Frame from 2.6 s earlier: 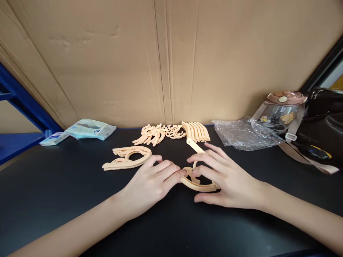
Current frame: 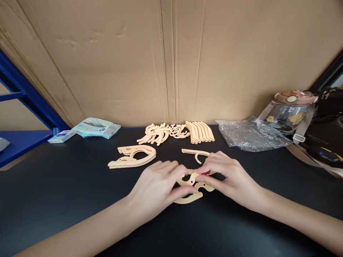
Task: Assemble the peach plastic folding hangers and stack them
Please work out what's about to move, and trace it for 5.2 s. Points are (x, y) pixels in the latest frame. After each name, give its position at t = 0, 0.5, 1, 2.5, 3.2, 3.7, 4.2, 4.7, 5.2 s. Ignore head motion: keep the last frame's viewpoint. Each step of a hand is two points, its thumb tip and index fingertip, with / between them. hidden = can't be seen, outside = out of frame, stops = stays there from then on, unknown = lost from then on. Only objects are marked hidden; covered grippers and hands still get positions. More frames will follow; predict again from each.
peach folding hanger body with hook: (206, 163) (209, 170) (206, 167) (204, 173) (203, 173) (203, 173) (203, 174) (203, 167) (204, 169)
peach curved hanger extension piece: (189, 180) (175, 164) (174, 168) (177, 177) (175, 175) (177, 177) (175, 181) (181, 161) (188, 159)
left hand: (197, 188)/(186, 180) (172, 168)/(170, 175) (184, 179)/(169, 176) (182, 180)/(181, 170) (185, 179)/(170, 182) (182, 181)/(171, 186) (182, 182)/(177, 177) (177, 166)/(181, 167) (181, 174)/(186, 172)
right hand: (197, 179)/(197, 180) (204, 179)/(197, 162) (204, 176)/(199, 174) (204, 180)/(197, 177) (204, 180)/(199, 177) (203, 180)/(198, 178) (203, 180)/(197, 178) (205, 160)/(192, 158) (203, 159)/(192, 158)

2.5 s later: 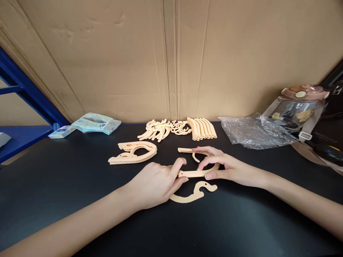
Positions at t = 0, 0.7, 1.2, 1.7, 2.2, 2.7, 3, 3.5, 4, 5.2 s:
peach folding hanger body with hook: (207, 170) (206, 170) (206, 171) (206, 171) (205, 164) (207, 166) (206, 172) (207, 173) (205, 174) (181, 164)
peach curved hanger extension piece: (178, 173) (177, 172) (178, 174) (176, 178) (183, 157) (191, 156) (193, 165) (195, 173) (185, 168) hidden
left hand: (184, 177)/(183, 167) (186, 176)/(171, 179) (184, 178)/(172, 183) (183, 179)/(179, 174) (179, 163)/(182, 164) (183, 171)/(188, 169) (181, 183)/(191, 173) (187, 181)/(191, 173) (174, 168)/(177, 177) (185, 169)/(186, 160)
right hand: (206, 178)/(200, 174) (207, 178)/(201, 174) (206, 177)/(200, 175) (205, 177)/(199, 176) (208, 157)/(195, 155) (206, 156)/(195, 154) (205, 159)/(194, 157) (207, 155)/(195, 153) (206, 155)/(196, 152) (200, 188)/(187, 179)

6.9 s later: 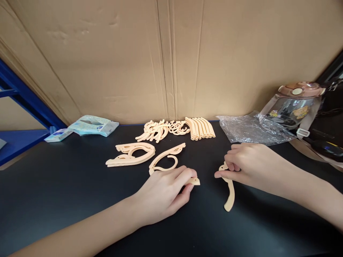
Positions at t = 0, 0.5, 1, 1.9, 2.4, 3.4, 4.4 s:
peach folding hanger body with hook: (158, 166) (158, 165) (159, 163) (161, 166) (161, 168) (161, 168) (186, 171)
peach curved hanger extension piece: (230, 184) (204, 176) (208, 173) (206, 193) (207, 193) (208, 198) (206, 195)
left hand: (187, 184)/(194, 184) (192, 188)/(191, 191) (193, 187)/(192, 189) (197, 194)/(199, 187) (195, 194)/(197, 194) (195, 196)/(199, 194) (194, 185)/(196, 175)
right hand: (218, 172)/(237, 172) (210, 181)/(211, 184) (212, 178)/(211, 183) (207, 201)/(211, 202) (208, 201)/(212, 199) (208, 207)/(218, 200) (207, 228)/(207, 200)

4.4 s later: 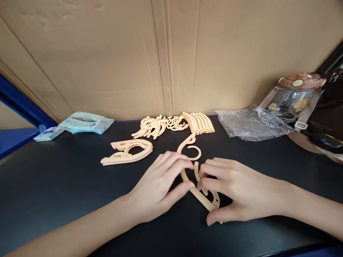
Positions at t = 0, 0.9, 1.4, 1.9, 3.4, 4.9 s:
peach folding hanger body with hook: (185, 168) (218, 204) (218, 203) (205, 189) (203, 188) (131, 148)
left hand: (193, 183)/(195, 172) (189, 187)/(196, 165) (197, 209)/(203, 164) (199, 206)/(196, 165) (199, 215)/(195, 170) (129, 156)/(132, 135)
right hand: (207, 226)/(207, 196) (211, 157)/(202, 155) (211, 173)/(192, 162) (205, 184)/(212, 187) (206, 170)/(205, 175) (200, 169)/(200, 177)

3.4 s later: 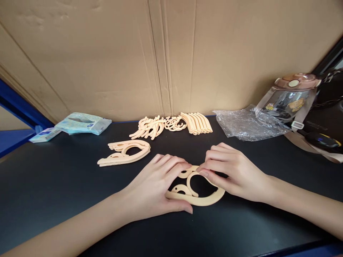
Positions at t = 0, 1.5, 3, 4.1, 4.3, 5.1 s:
peach folding hanger body with hook: (199, 188) (128, 149) stops
left hand: (195, 216)/(192, 171) (126, 157)/(129, 136) (119, 163)/(123, 137) (124, 158)/(129, 135) (123, 159)/(128, 135) (122, 159)/(125, 133)

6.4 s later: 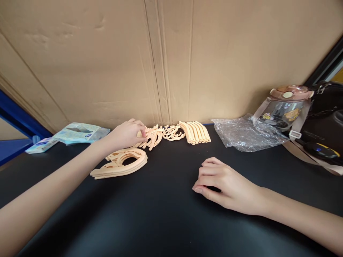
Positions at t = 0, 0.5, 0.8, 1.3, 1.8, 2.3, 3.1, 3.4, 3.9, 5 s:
peach curved hanger extension piece: hidden (143, 130) (179, 158) (185, 174) (183, 175) (185, 174) (186, 170) (186, 172) (187, 179) (184, 180)
peach curved hanger extension piece: hidden hidden hidden hidden (152, 142) (156, 150) (182, 174) (183, 175) (183, 181) (183, 181)
left hand: (147, 138)/(143, 140) (146, 129)/(144, 132) (163, 156)/(164, 159) (167, 168)/(171, 167) (161, 162)/(160, 154) (166, 173)/(169, 164) (189, 227)/(206, 200) (190, 228)/(209, 202) (166, 177)/(167, 178) (166, 179)/(164, 185)
right hand: (197, 188)/(198, 196) (197, 191)/(199, 199) (201, 172)/(194, 158) (197, 193)/(190, 186) (198, 197)/(188, 188) (197, 196)/(189, 187) (195, 195)/(187, 185) (195, 202)/(187, 191) (195, 197)/(186, 186) (187, 157)/(183, 154)

